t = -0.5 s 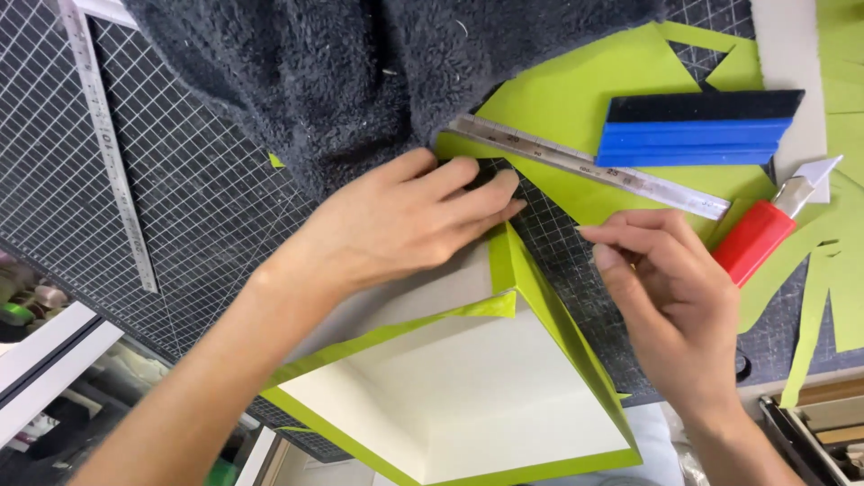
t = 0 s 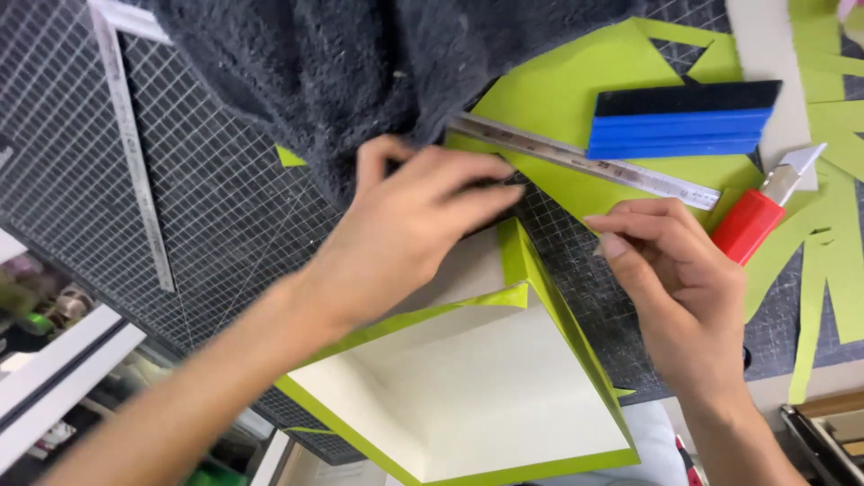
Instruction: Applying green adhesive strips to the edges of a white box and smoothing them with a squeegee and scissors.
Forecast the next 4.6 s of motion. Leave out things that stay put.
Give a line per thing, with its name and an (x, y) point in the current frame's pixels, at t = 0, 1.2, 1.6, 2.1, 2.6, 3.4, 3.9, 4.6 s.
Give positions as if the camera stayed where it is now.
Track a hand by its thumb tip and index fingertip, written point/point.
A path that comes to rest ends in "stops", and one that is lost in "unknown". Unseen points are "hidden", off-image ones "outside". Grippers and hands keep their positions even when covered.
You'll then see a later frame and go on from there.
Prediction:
small green adhesive strip: (589, 221) (509, 279) (521, 276) hidden hidden hidden hidden hidden
left hand: (476, 213)/(512, 194) (494, 289)/(488, 291) (504, 278)/(496, 290) (483, 264)/(509, 252) (498, 270)/(484, 303) (511, 270)/(457, 305) (511, 267)/(472, 296) (453, 292)/(445, 298)
right hand: (612, 241)/(593, 223) (519, 283)/(520, 272) (535, 273)/(535, 274) (545, 278)/(541, 269) (540, 280)/(538, 286) (545, 291)/(542, 279) (554, 294)/(549, 285) (563, 298)/(563, 286)

